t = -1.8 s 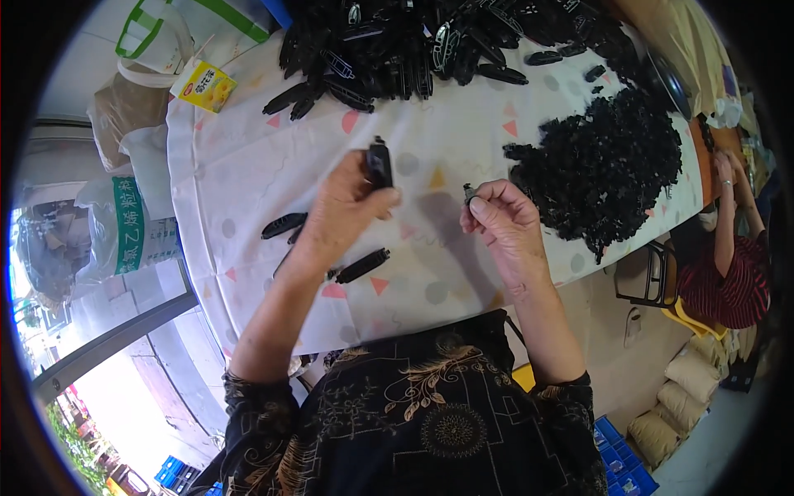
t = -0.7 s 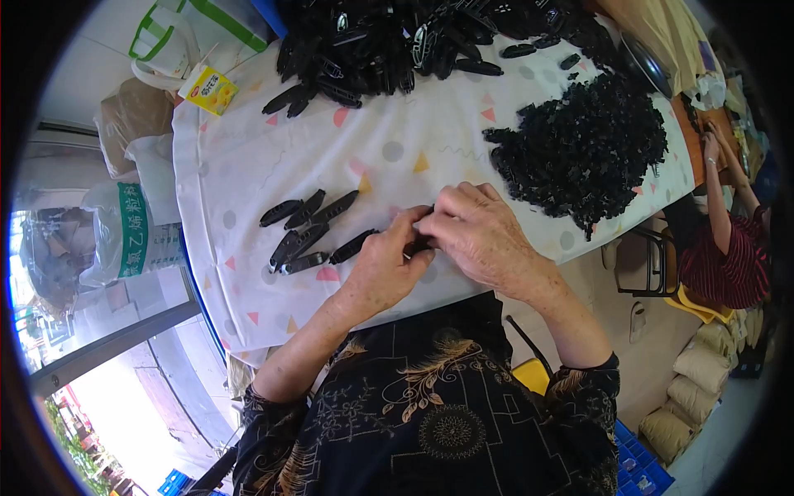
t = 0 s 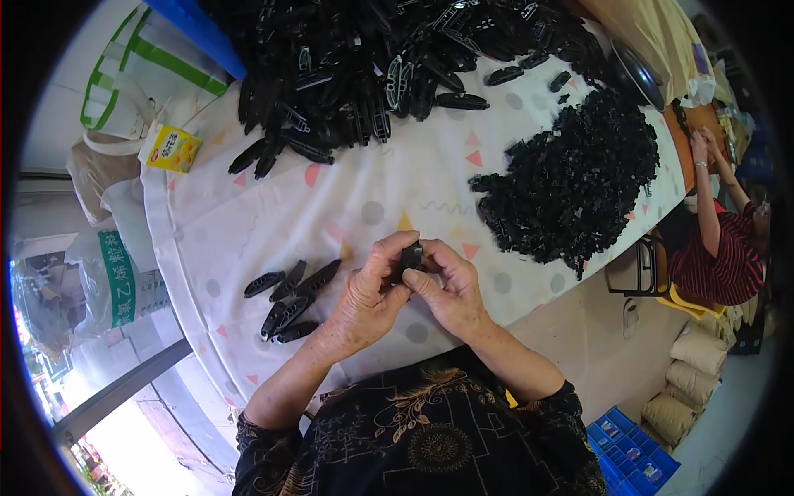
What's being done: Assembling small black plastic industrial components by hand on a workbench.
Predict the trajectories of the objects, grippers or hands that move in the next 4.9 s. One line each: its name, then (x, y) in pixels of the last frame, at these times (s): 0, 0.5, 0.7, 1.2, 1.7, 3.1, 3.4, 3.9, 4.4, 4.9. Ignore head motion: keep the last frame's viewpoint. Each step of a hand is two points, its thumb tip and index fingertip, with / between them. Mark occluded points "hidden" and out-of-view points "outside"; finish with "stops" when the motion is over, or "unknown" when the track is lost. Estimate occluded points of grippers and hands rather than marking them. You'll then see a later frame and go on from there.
black oblong plastic shell: (408, 260) (429, 328) (384, 307) stops
black oblong plastic shell: (462, 100) (462, 100) (462, 100) (465, 115) (438, 249) (423, 283) (416, 262) (417, 258) (417, 266) (430, 270)
small black plastic clip: hidden (478, 183) (478, 189) (499, 168) (480, 225) hidden hidden hidden hidden hidden
left hand: (409, 285)/(409, 233) (422, 331)/(445, 317) (439, 211)/(459, 196) (456, 126)/(462, 111) (436, 245)/(438, 219) (428, 301)/(438, 266) (422, 287)/(420, 242) (415, 285)/(410, 230) (425, 291)/(416, 239) (433, 296)/(430, 242)
right hand: (405, 277)/(401, 252) (494, 187)/(490, 172) (486, 193)/(482, 180) (496, 183)/(489, 169) (482, 237)/(483, 229) (445, 295)/(444, 292) (428, 278)/(434, 267) (427, 274)/(431, 273) (426, 274)/(426, 250) (429, 284)/(432, 261)

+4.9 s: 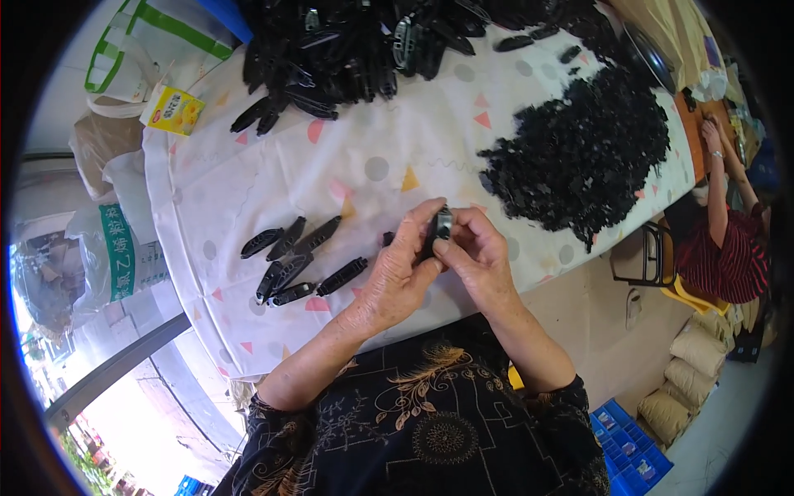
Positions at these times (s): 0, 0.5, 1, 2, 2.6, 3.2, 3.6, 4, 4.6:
black oblong plastic shell: (438, 232) (432, 252) (309, 217) stops
black oblong plastic shell: hidden hidden (309, 104) (403, 237) (402, 227) (413, 233) (449, 235) (406, 276) (406, 276)
black oblong plastic shell: hidden hidden hidden (319, 105) (319, 105) (319, 105) (319, 105) (319, 105) (324, 138)
small black plastic clip: hidden hidden (491, 184) (417, 236) hidden hidden hidden hidden hidden
left hand: (440, 260)/(439, 204) (427, 271)/(436, 233) (313, 108)/(325, 86) (397, 214)/(413, 185) (419, 247)/(419, 192) (423, 265)/(429, 195) (432, 248)/(451, 187) (374, 231)/(400, 197) (330, 152)/(323, 137)
right hand: (437, 246)/(440, 223) (446, 256)/(451, 227) (497, 197)/(500, 184) (422, 247)/(425, 247) (414, 243)/(419, 235) (414, 251)/(404, 221) (440, 248)/(438, 217) (559, 212)/(561, 196) (553, 198)/(561, 191)

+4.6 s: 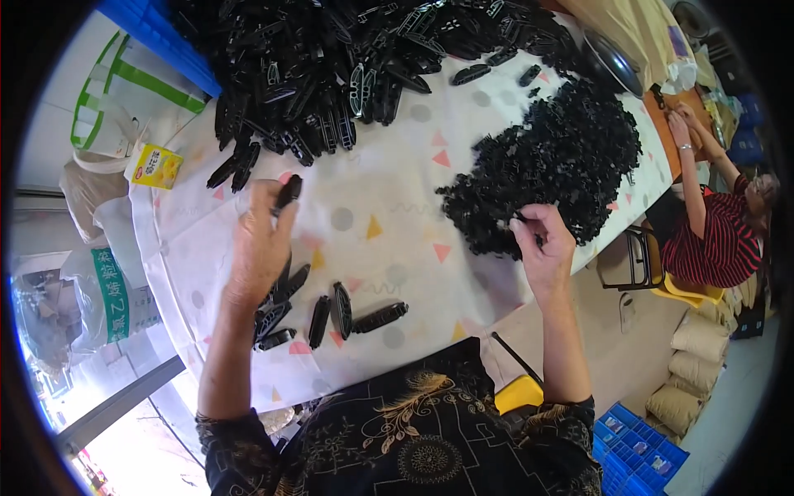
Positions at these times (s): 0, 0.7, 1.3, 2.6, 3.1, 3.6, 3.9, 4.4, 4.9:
black oblong plastic shell: (287, 193) (451, 284) (442, 281) (352, 296) (347, 304) stops
black oblong plastic shell: (246, 166) (246, 166) (246, 166) (246, 166) (252, 162) (372, 253) (422, 280) (439, 313) (429, 290)
small black plastic clip: (519, 221) (474, 281) (452, 291) hidden hidden hidden hidden hidden hidden
small black plastic clip: hidden hidden hidden hidden hidden (480, 232) (459, 263) hidden hidden
left hand: (294, 206)/(287, 191) (446, 288)/(454, 257) (439, 293)/(442, 259) (358, 297)/(351, 270) (251, 179)/(250, 165) (362, 253)/(367, 231) (405, 275)/(417, 255) (431, 299)/(437, 281) (430, 312)/(424, 264)
right hand: (516, 225)/(523, 217) (480, 289)/(492, 293) (453, 297)/(461, 296) (500, 245)/(506, 230) (484, 237)/(488, 228) (485, 229)/(487, 224) (473, 265)/(478, 259) (461, 306)/(454, 302) (436, 298)/(428, 258)

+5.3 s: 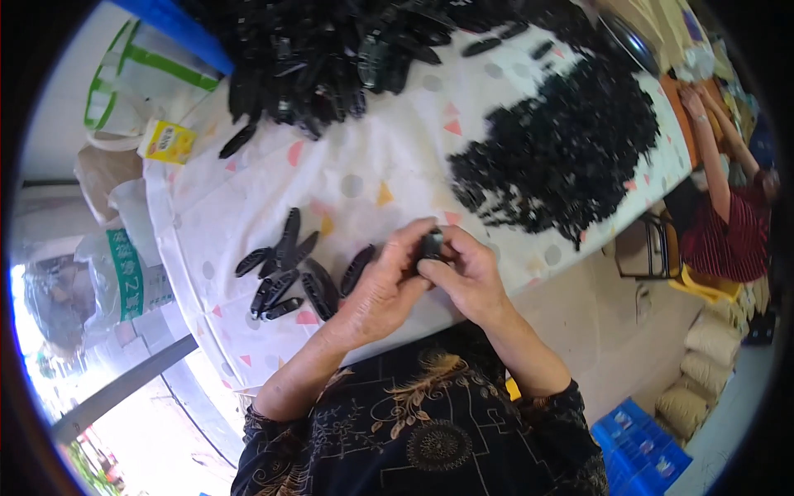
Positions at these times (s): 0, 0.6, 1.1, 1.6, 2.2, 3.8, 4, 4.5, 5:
black oblong plastic shell: (429, 248) (308, 206) (238, 183) stops
black oblong plastic shell: (238, 140) (238, 140) (252, 140) (279, 178) (419, 255) (459, 291) (458, 303) (448, 294) (419, 269)
small black plastic clip: hidden hidden hidden (455, 190) (464, 189) (469, 283) hidden hidden hidden
left hand: (429, 280)/(432, 222) (305, 250)/(314, 228) (246, 151)/(249, 129) (289, 187)/(283, 171) (415, 255)/(419, 231) (451, 277)/(475, 264) (455, 285)/(477, 273) (453, 302)/(464, 267) (421, 300)/(412, 238)
right hand: (425, 267)/(420, 241) (504, 214)/(502, 198) (485, 216)/(488, 199) (473, 189)/(469, 182) (477, 195)/(477, 186) (485, 281)/(483, 279) (477, 295)/(474, 292) (464, 285)/(459, 279) (421, 287)/(417, 258)

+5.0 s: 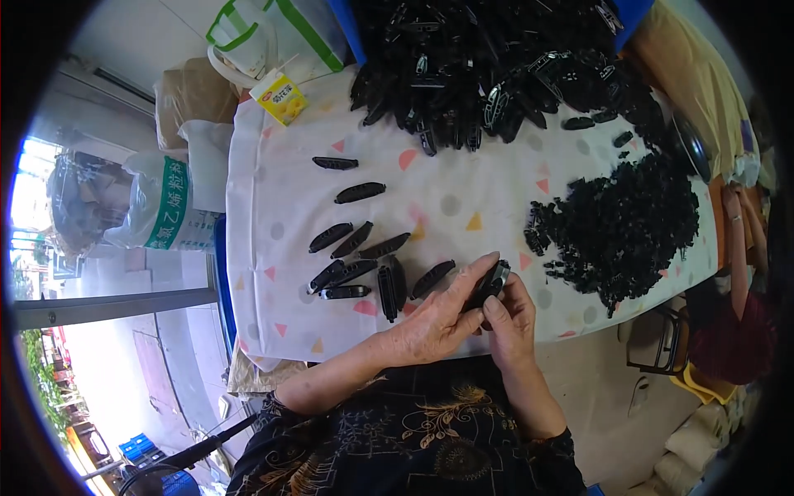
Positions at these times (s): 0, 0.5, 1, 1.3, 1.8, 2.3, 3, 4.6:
black oblong plastic shell: (488, 285) (401, 254) (388, 212) (381, 186) stops
black oblong plastic shell: (426, 136) (426, 136) (423, 140) (456, 196) (530, 297) (540, 314) (527, 352) (509, 284)
small black plastic clip: hidden hidden (551, 246) (559, 255) (554, 296) (545, 322) (534, 343) hidden
left hand: (481, 313)/(490, 257) (409, 263)/(421, 242) (407, 142)/(429, 133) (469, 208)/(459, 193) (528, 300)/(535, 275) (534, 312)/(545, 295) (528, 330)/(539, 329) (492, 302)/(516, 262)
right hand: (488, 300)/(486, 276) (498, 267)/(505, 247) (552, 251)/(559, 240) (554, 262)/(566, 254) (545, 302)/(555, 295) (542, 327)/(558, 326) (541, 341)/(545, 338) (506, 296)/(506, 274)

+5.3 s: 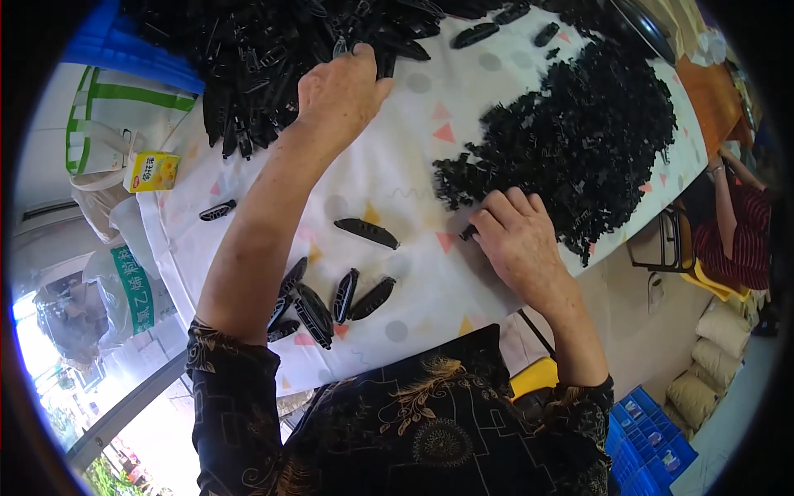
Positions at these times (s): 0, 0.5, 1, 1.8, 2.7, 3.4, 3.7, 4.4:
black oblong plastic shell: (370, 60) (413, 159) (417, 223) (433, 235) (411, 242) (400, 243) stops
black oblong plastic shell: hidden hidden hidden hidden hidden (385, 76) (381, 57) (398, 118)
small black plastic clip: (469, 231) (485, 229) (448, 248) hidden hidden hidden hidden hidden
small black plastic clip: hidden hidden hidden hidden hidden (497, 243) (503, 222) (504, 248)
left hand: (381, 83)/(357, 70) (414, 186)/(396, 165) (440, 252)/(427, 225) (440, 265)/(419, 213) (422, 271)/(404, 212) (421, 261)/(421, 237) (393, 86)/(383, 70) (377, 139)/(381, 113)
right hand: (487, 236)/(484, 222) (480, 234)/(491, 224) (454, 258)/(463, 247) (451, 257)/(453, 260) (411, 270)/(409, 229) (501, 265)/(506, 238) (504, 236)/(514, 223) (517, 252)/(514, 241)

